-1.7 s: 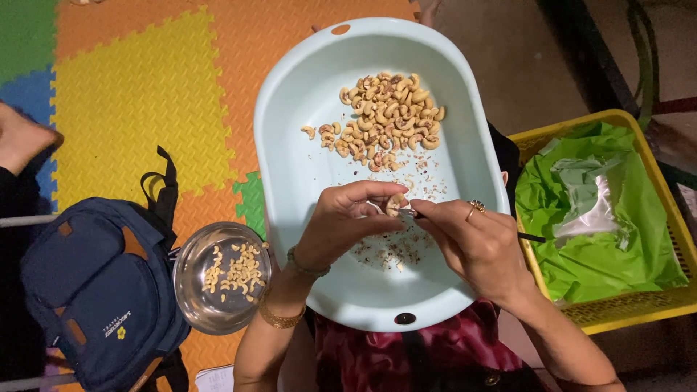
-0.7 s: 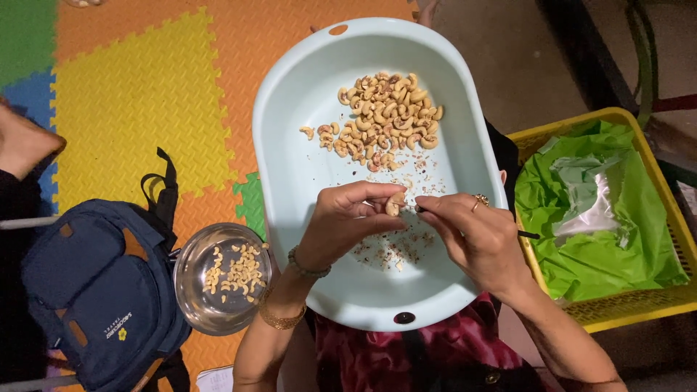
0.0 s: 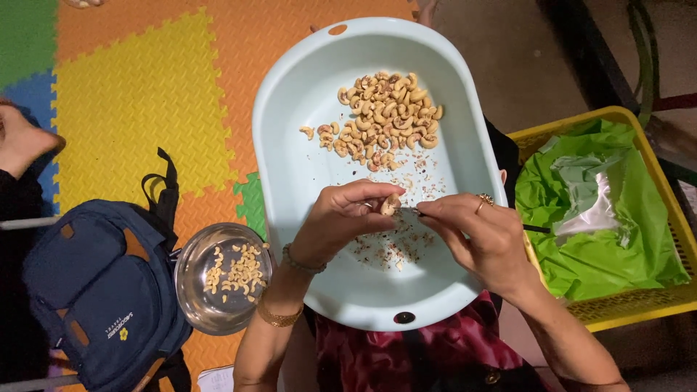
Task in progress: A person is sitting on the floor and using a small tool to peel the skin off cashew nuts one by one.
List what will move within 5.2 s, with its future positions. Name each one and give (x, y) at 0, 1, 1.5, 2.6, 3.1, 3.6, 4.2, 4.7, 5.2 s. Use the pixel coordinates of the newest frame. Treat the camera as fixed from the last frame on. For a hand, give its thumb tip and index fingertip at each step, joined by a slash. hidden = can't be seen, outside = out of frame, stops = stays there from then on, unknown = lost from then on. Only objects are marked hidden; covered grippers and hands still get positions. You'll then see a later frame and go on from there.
cashew nut: (390, 205) (390, 208) (390, 206) (389, 207) (388, 206) (385, 210) (374, 193) (387, 189) (391, 192)
left hand: (395, 225)/(399, 193) (397, 233)/(394, 199) (398, 228)/(395, 192) (396, 230)/(393, 197) (398, 225)/(391, 191) (392, 232)/(395, 200) (368, 189)/(378, 180) (372, 181)/(382, 183) (375, 187)/(385, 182)
right hand: (425, 216)/(418, 211) (427, 215)/(420, 213) (424, 217)/(417, 216) (432, 214)/(425, 213) (422, 210)/(416, 213) (425, 217)/(415, 208) (428, 207)/(419, 193) stops

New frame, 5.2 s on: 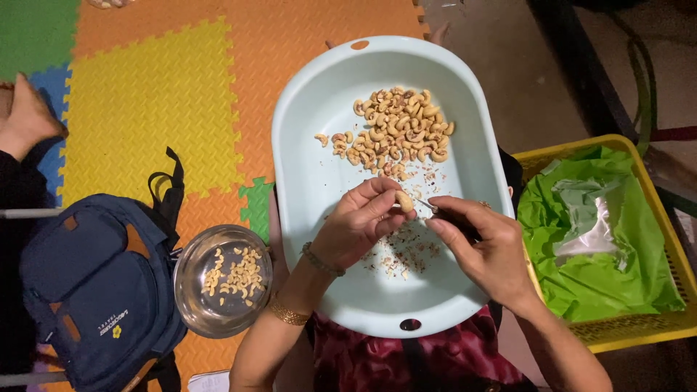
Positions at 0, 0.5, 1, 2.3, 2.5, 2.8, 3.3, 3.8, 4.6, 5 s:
small black-handled peeling knife: (436, 210) (437, 214) (444, 209) (424, 219) (421, 218) (423, 219) (434, 210) (430, 214) (424, 220) (423, 220)
cashew nut: (404, 201) (418, 213) (402, 207) hidden hidden hidden hidden hidden hidden hidden
cashew nut: hidden hidden hidden hidden hidden hidden (359, 135) (386, 200) (400, 212) (400, 216)
left hand: (389, 195)/(399, 191) (407, 211)/(408, 205) (394, 203)/(400, 198) (228, 230)/(217, 222) (279, 157)/(278, 147) (347, 144)/(347, 130) (356, 145)/(362, 127) (380, 205)/(388, 187) (399, 229)/(404, 204) (401, 230)/(404, 208)
right hand: (432, 221)/(433, 199) (424, 221)/(422, 201) (450, 211)/(432, 200) (431, 229)/(427, 219) (429, 229)/(425, 222) (430, 230)/(426, 222) (439, 220)/(434, 211) (437, 223)/(426, 209) (430, 226)/(421, 216) (433, 221)/(425, 218)

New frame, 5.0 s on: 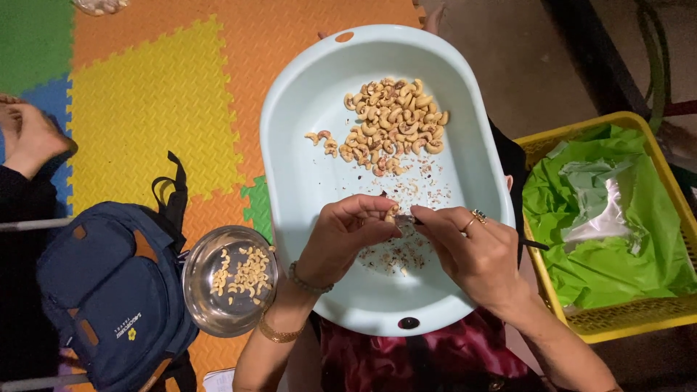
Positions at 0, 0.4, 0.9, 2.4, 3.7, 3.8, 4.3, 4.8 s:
small black-handled peeling knife: (414, 220) (420, 215) (421, 218) (424, 218) (419, 215) (420, 215) (427, 212) (418, 223)
right hand: (424, 220)/(415, 217) (429, 222)/(420, 214) (432, 227)/(419, 216) (434, 224)/(420, 212) (429, 219)/(415, 207) (429, 221)/(413, 211) (440, 225)/(429, 209) (426, 229)/(414, 219)

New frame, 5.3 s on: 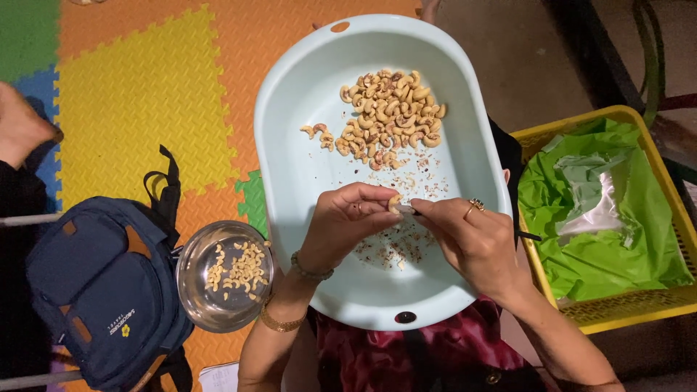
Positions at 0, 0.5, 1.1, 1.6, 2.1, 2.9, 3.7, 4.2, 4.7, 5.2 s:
small black-handled peeling knife: (414, 211) (410, 214) (418, 204) (409, 210) (409, 206) (412, 197) (411, 203) (410, 204) (411, 205) (412, 209)
left hand: (393, 221)/(394, 195) (392, 220)/(393, 195) (394, 223)/(393, 198) (392, 220)/(390, 196) (393, 220)/(389, 196) (394, 229)/(392, 208) (391, 213)/(394, 194) (381, 208)/(393, 196) (381, 208)/(395, 194) (386, 214)/(398, 196)

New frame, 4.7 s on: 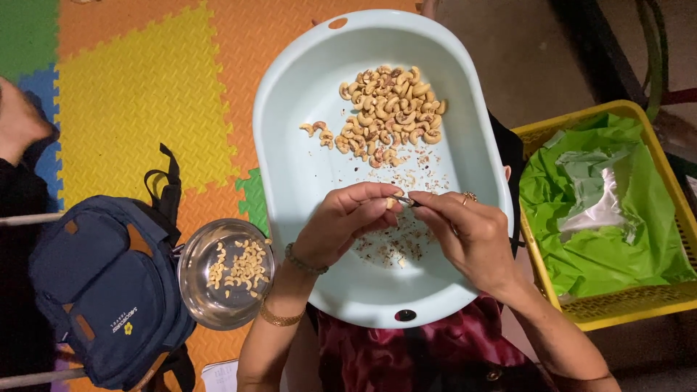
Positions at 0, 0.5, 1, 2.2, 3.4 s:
left hand: (381, 206)/(396, 192) (386, 212)/(399, 194) (388, 220)/(398, 192) stops
right hand: (421, 210)/(413, 199) (424, 218)/(414, 205) (423, 221)/(414, 211) (426, 220)/(419, 211) (419, 220)/(413, 215)

